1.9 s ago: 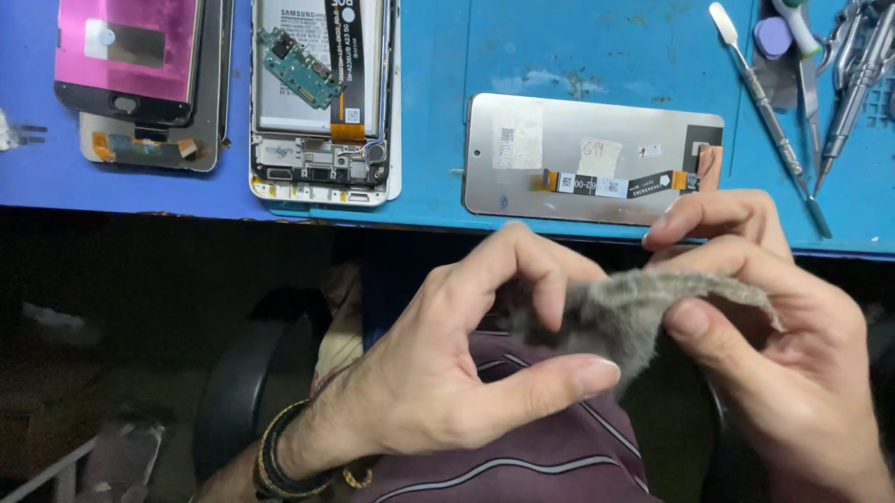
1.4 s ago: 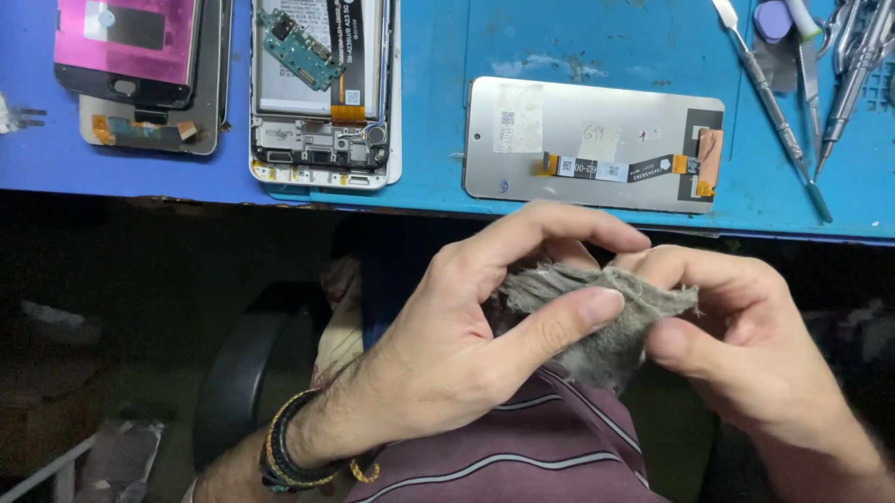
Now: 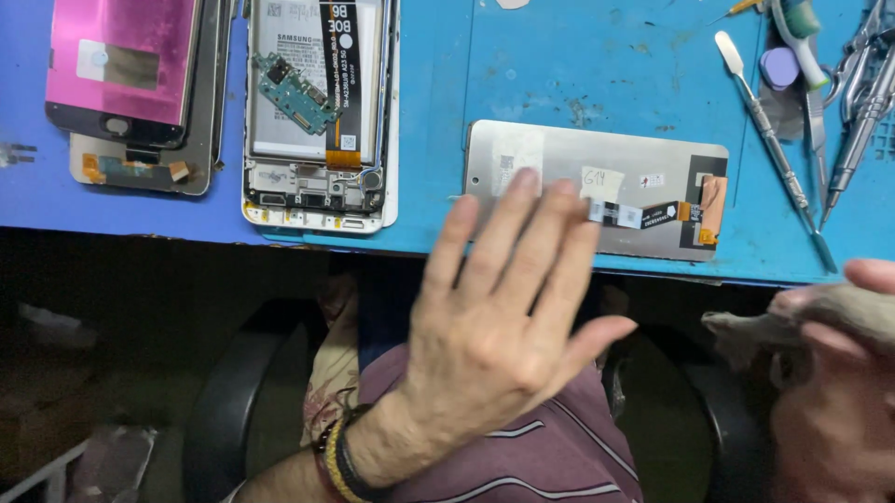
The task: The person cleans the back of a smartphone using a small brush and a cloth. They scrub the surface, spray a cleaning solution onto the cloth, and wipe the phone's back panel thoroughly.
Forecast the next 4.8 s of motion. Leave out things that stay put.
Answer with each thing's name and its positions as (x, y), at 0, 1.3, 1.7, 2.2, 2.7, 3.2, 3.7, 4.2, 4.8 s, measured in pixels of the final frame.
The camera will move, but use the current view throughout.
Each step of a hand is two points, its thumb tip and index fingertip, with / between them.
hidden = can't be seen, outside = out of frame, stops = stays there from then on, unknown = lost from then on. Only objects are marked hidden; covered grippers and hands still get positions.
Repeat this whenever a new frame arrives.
grey cleaning cloth: (811, 319) (545, 257) (585, 255) (512, 240) (507, 225) (559, 227) (541, 241) (550, 252) (542, 264)
left hand: (638, 316)/(591, 220) (484, 250)/(488, 250) (484, 242)/(490, 246) (482, 250)/(475, 267) (484, 252)/(477, 272) (482, 248)/(477, 271) (483, 251)/(478, 270) (485, 243)/(490, 251) (483, 247)/(493, 254)
right hand: (799, 310)/(835, 278) (590, 293)/(575, 270) (622, 302)/(593, 271) (564, 284)/(538, 254) (562, 259)/(541, 235) (596, 269)/(572, 247) (580, 281)/(552, 254) (597, 285)/(577, 266) (601, 297)/(577, 277)

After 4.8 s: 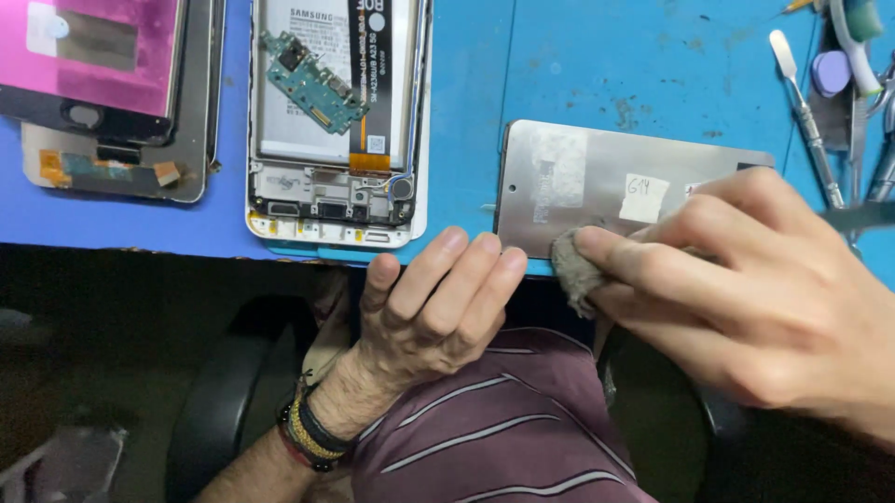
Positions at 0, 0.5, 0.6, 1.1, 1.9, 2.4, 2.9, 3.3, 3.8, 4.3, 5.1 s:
grey cleaning cloth: (575, 270) (685, 272) (611, 268) (694, 280) (655, 267) (692, 240) (689, 207) (689, 252) (689, 216) (687, 205) (684, 249)
left hand: (503, 245)/(521, 258) (514, 242)/(529, 262) (512, 247)/(529, 260) (510, 243)/(529, 264) (492, 254)/(521, 265) (496, 263)/(520, 265) (637, 289)/(665, 291) (630, 293)/(659, 290) (629, 293)/(656, 292) (625, 288)/(655, 291) (626, 286)/(659, 295)
right hand: (643, 308)/(617, 286) (723, 326)/(687, 289) (681, 325)/(658, 287) (734, 328)/(700, 304) (705, 299)/(679, 281) (721, 293)/(696, 254) (725, 279)/(698, 223) (734, 300)/(696, 249) (727, 272)/(694, 226) (744, 276)/(692, 224) (741, 303)/(701, 274)

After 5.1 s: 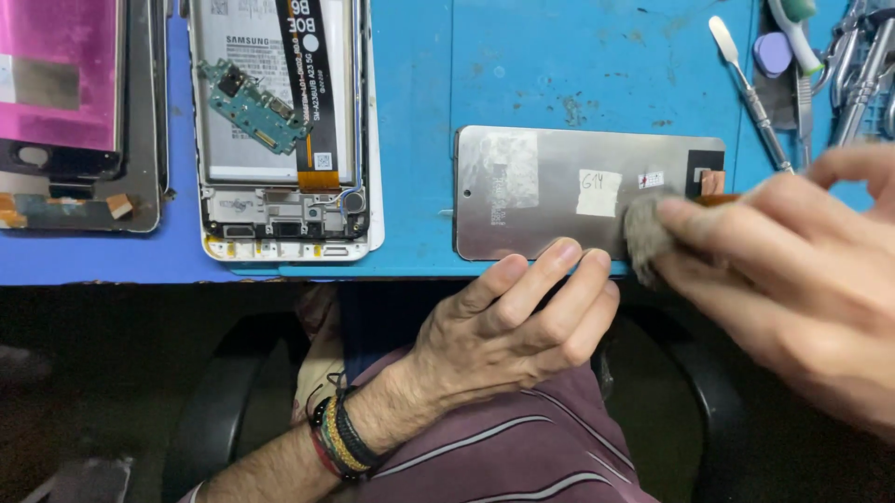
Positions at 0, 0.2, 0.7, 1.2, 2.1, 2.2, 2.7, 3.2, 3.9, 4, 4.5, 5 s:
grey cleaning cloth: (645, 235) (670, 238) (629, 260) (672, 267) (669, 275) (750, 281) (705, 278) (779, 214) (612, 158) (653, 162) (566, 152) (657, 154)
left hand: (591, 276)/(618, 283) (590, 274)/(617, 284) (595, 289)/(614, 298) (592, 292)/(612, 306) (586, 288)/(615, 314) (585, 288)/(618, 316) (592, 292)/(623, 317) (703, 277)/(731, 274) (687, 254)/(706, 232) (687, 253)/(704, 240) (685, 272)/(704, 262) (694, 275)/(716, 266)
right hand: (704, 284)/(662, 258) (718, 291)/(680, 260) (696, 310)/(658, 274) (718, 322)/(684, 281) (722, 314)/(697, 291) (777, 330)/(751, 294) (753, 317)/(739, 293) (808, 244)/(790, 189) (687, 194)/(646, 159) (711, 202)/(671, 165) (648, 182)/(606, 159) (693, 196)/(650, 154)

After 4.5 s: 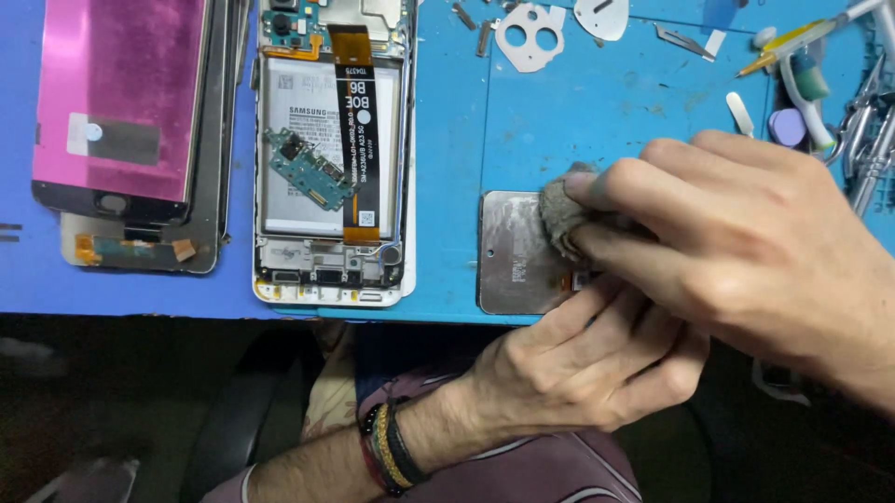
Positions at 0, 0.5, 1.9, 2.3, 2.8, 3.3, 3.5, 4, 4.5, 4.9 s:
grey cleaning cloth: (565, 210) (648, 214) outside outside stops
double-ended metal spudger: (744, 126) (744, 126) (744, 126) (800, 185) (827, 223) (772, 197) stops
left hand: (673, 327)/(690, 321) (681, 331)/(700, 326) (607, 347)/(626, 308) (605, 383)/(607, 366) (559, 353)/(530, 304) (540, 360)/(540, 340) (550, 337)/(551, 321) (540, 320)/(544, 299) (531, 309)/(532, 324) (536, 292)/(551, 302)
right hand: (640, 242)/(601, 219) (681, 256)/(641, 217) outside (800, 262)/(835, 237) (817, 256)/(857, 233) (784, 264)/(819, 238) (718, 245)/(724, 219) (571, 267)/(540, 203) (557, 322)/(528, 228) (713, 279)/(741, 189)

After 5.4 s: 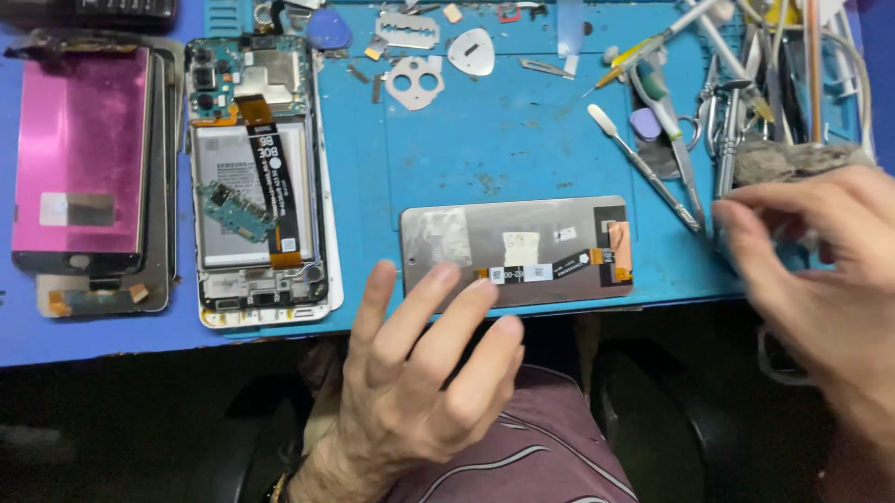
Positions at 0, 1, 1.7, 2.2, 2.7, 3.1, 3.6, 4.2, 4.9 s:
silver-backed phone display panel: (517, 253) (510, 239) (489, 266) (498, 295) (503, 291) (502, 288) (505, 286) (504, 281) (508, 278)
double-ended metal spudger: (666, 193) (704, 135) (773, 206) (657, 165) (648, 185) (674, 205) (641, 180) (631, 180) (615, 176)
left hand: (517, 325)/(515, 317) (618, 249)/(578, 157) (593, 241)/(597, 219) (587, 263)/(576, 261) (587, 266)/(566, 267) (583, 257)/(566, 260) (577, 255)/(568, 259) (573, 250)/(564, 248) (568, 244)/(561, 245)
right hand: (725, 213)/(742, 187) (720, 232)/(696, 220) (760, 254)/(725, 255) (659, 218)/(673, 213) (668, 228)/(667, 219) (673, 245)/(663, 241) (657, 221)/(664, 211) (636, 228)/(635, 228) (617, 222)/(623, 226)

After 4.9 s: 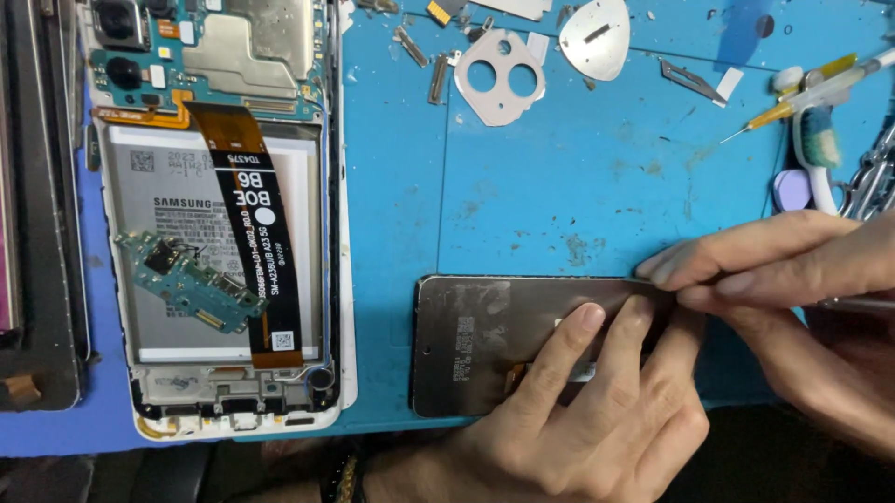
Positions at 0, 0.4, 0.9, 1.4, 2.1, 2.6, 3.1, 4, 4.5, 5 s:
silver-backed phone display panel: (559, 349) (557, 346) (559, 346) (557, 345) (559, 340) (558, 345) (559, 347) (568, 349) (562, 350) (599, 339)
double-ended metal spudger: (818, 302) (819, 296) (834, 294) (792, 289) (812, 287) (783, 292) (759, 294) (819, 257) (810, 279) (846, 285)
left hand: (684, 360)/(666, 348) (677, 360)/(659, 354) (674, 357)/(656, 355) (668, 355)/(653, 351) (670, 358)/(656, 353) (673, 364)/(657, 353) (675, 366)/(656, 359) (682, 381)/(688, 361) (588, 373)/(608, 356) (608, 386)/(642, 364)
right hand: (714, 288)/(727, 303) (702, 287)/(728, 283) (731, 282)/(754, 279) (683, 286)/(704, 304) (697, 281)/(719, 277) (674, 286)/(677, 303) (667, 302)/(647, 307) (749, 264)/(734, 244) (700, 275)/(673, 275) (726, 282)/(704, 271)

